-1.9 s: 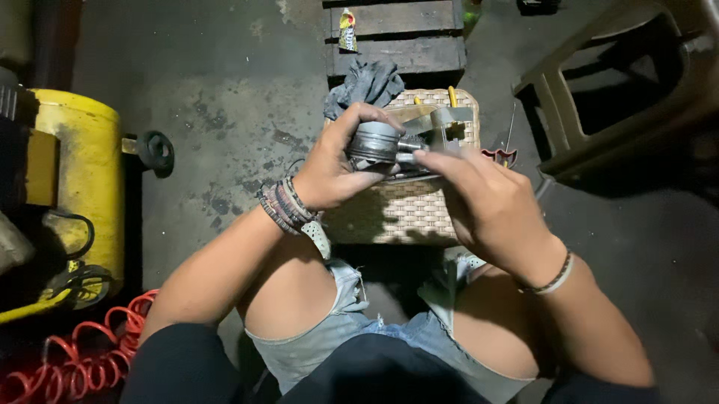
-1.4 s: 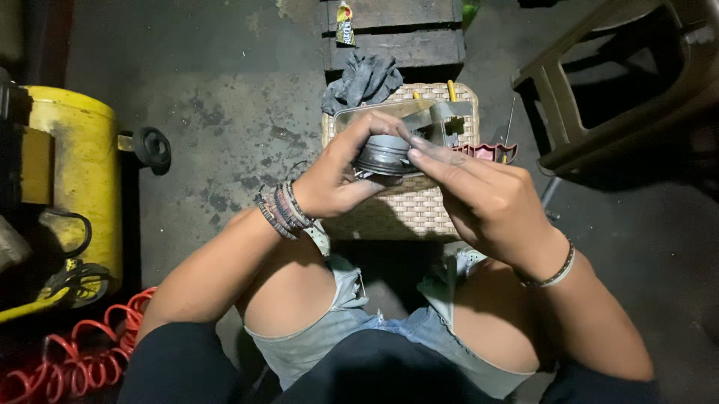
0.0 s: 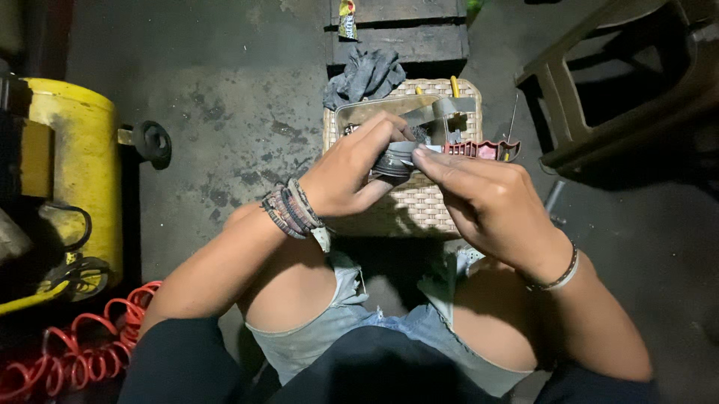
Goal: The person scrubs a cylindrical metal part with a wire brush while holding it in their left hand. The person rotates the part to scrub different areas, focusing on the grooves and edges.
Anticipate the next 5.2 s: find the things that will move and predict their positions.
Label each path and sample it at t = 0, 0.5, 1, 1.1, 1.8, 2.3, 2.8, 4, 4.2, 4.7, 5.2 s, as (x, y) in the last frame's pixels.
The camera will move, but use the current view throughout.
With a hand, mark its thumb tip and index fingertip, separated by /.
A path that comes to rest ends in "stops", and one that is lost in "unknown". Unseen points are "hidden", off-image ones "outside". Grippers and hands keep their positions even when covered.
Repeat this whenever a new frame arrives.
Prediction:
metal T-handle tool: (553, 206) (555, 206) (565, 206) (567, 202) (566, 200) (576, 205) (563, 195) (575, 199) (574, 198) (580, 200) (573, 199)
left hand: (388, 174)/(406, 141) (392, 168)/(404, 146) (384, 179)/(399, 155) (384, 177)/(399, 154) (385, 177)/(402, 154) (389, 173)/(400, 156) (389, 166)/(401, 147) (378, 181)/(405, 153) (381, 176)/(404, 155) (390, 172)/(405, 155) (388, 168)/(402, 147)
right hand: (445, 190)/(417, 158) (453, 189)/(421, 161) (457, 185)/(420, 162) (452, 186)/(422, 161) (455, 186)/(422, 165) (463, 182)/(423, 161) (455, 177)/(428, 164) (450, 179)/(419, 170) (449, 174)/(417, 169) (456, 172)/(421, 167) (452, 184)/(425, 162)

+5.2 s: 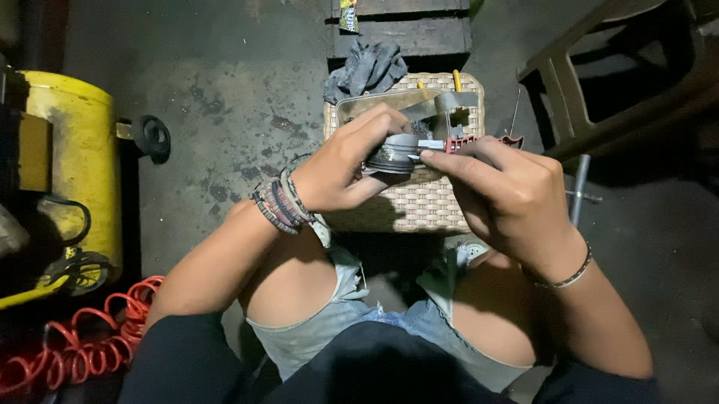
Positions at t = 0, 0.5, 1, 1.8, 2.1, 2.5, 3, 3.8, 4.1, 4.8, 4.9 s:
grooved cylindrical metal piston: (394, 155) (392, 153) (398, 160) (400, 161) (402, 164) (402, 162) (402, 166) (403, 169) (402, 171) (399, 160) (400, 158)
metal T-handle tool: (579, 194) (570, 192) (579, 196) (585, 201) (587, 202) (594, 199) (592, 197) (596, 195) (591, 196) (591, 190) (594, 191)
left hand: (390, 162)/(405, 141) (389, 166)/(408, 141) (384, 174)/(409, 150) (389, 172)/(410, 148) (387, 175)/(402, 154) (385, 174)/(397, 155) (387, 172)/(402, 156) (380, 177)/(403, 155) (382, 174)/(402, 158) (389, 164)/(408, 151) (388, 166)/(405, 152)
right hand: (455, 179)/(429, 156) (456, 171)/(430, 155) (456, 166)/(423, 161) (452, 165)/(418, 159) (454, 168)/(417, 160) (463, 162)/(423, 159) (462, 167)/(426, 163) (456, 166)/(422, 167) (456, 167)/(418, 169) (451, 168)/(425, 160) (461, 162)/(429, 158)

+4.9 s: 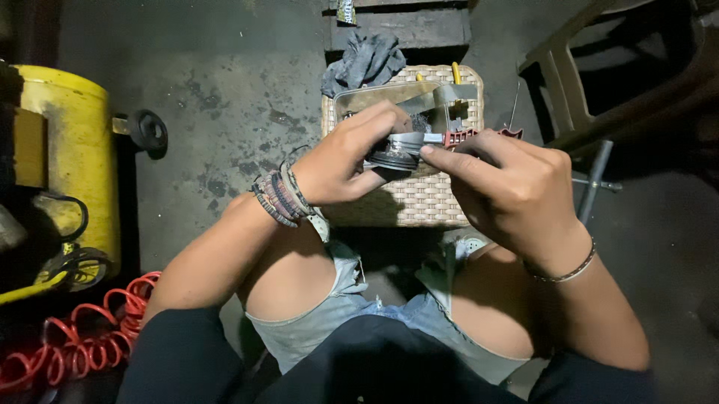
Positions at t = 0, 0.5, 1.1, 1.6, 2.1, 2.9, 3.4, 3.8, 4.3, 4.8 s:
grooved cylindrical metal piston: (398, 151) (398, 154) (398, 155) (399, 148) (394, 147) (403, 143) (396, 142) (404, 136) (405, 132) (401, 141)
metal T-handle tool: (593, 183) (585, 181) (589, 183) (555, 175) (530, 170) (534, 178) (530, 168) (537, 180) (532, 184) (518, 182)
left hand: (386, 159)/(402, 145) (381, 163)/(408, 140) (385, 162)/(407, 139) (388, 155)/(409, 135) (417, 167)/(406, 134) (389, 130)/(421, 91) (412, 146)/(426, 102) (405, 136)/(422, 90) (413, 138)/(425, 91) (379, 107)/(426, 101)
right hand: (459, 155)/(427, 150) (452, 154)/(419, 152) (451, 159)/(419, 156) (446, 138)/(439, 106) (412, 158)/(416, 127) (419, 161)/(424, 123) (413, 163)/(424, 139) (419, 161)/(434, 137) (413, 163)/(439, 156) (401, 172)/(424, 169)

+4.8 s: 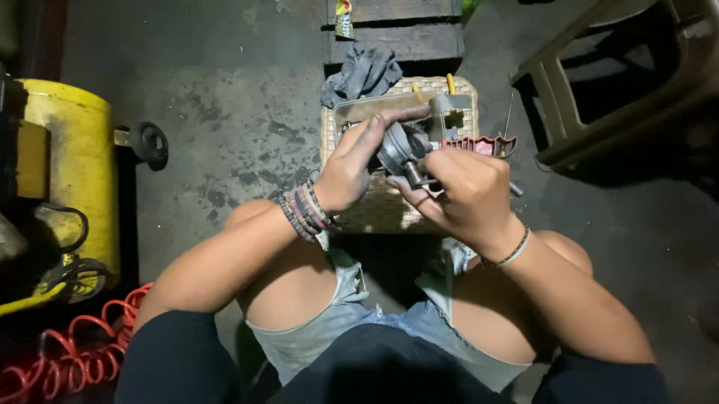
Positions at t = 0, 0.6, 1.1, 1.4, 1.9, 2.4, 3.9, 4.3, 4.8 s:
grooved cylindrical metal piston: (400, 149) (386, 142) (385, 155) stops
metal T-handle tool: (515, 187) (534, 185) (538, 186) (544, 201) (556, 194) (556, 192) stops
left hand: (379, 116)/(424, 110) (366, 108)/(406, 118) (376, 110)/(411, 142) (380, 110)/(419, 129) (375, 111)/(407, 140) (381, 114)/(405, 145) (378, 112)/(398, 141) stops
right hand: (401, 179)/(423, 176) (442, 168)/(415, 117) (420, 164)/(402, 157) (438, 158)/(417, 143) (437, 165)/(406, 158) (435, 165)/(405, 164) (436, 168)/(404, 161) (426, 171)/(403, 159) (426, 165)/(404, 162)

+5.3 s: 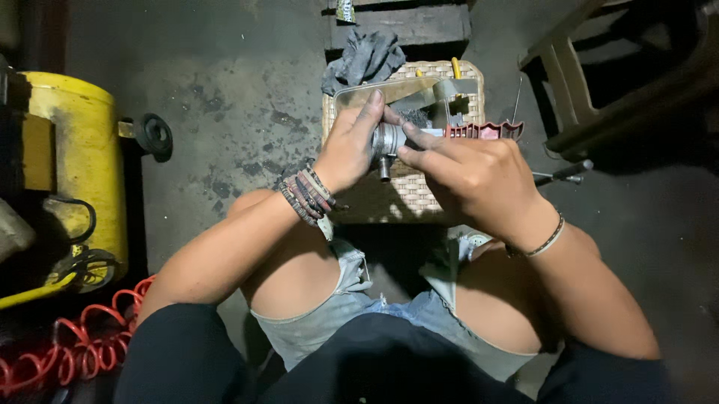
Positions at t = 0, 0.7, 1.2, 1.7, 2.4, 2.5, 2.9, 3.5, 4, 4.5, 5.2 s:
grooved cylindrical metal piston: (386, 141) (386, 142) (387, 146) (386, 147) (381, 107) (384, 108) (389, 113) stops
left hand: (378, 96)/(400, 127) (377, 96)/(401, 128) (382, 101)/(405, 132) (382, 107)/(407, 129) (386, 127)/(394, 87) (396, 132)/(395, 88) (408, 137)/(397, 94) stops
right hand: (435, 155)/(404, 151) (426, 157)/(404, 152) (432, 153)/(406, 154) (432, 158)/(405, 154) (444, 158)/(419, 126) (443, 161)/(419, 126) (448, 160)/(422, 131) (450, 162)/(423, 131) (449, 158)/(423, 134) (444, 165)/(423, 132) (448, 161)/(422, 133)

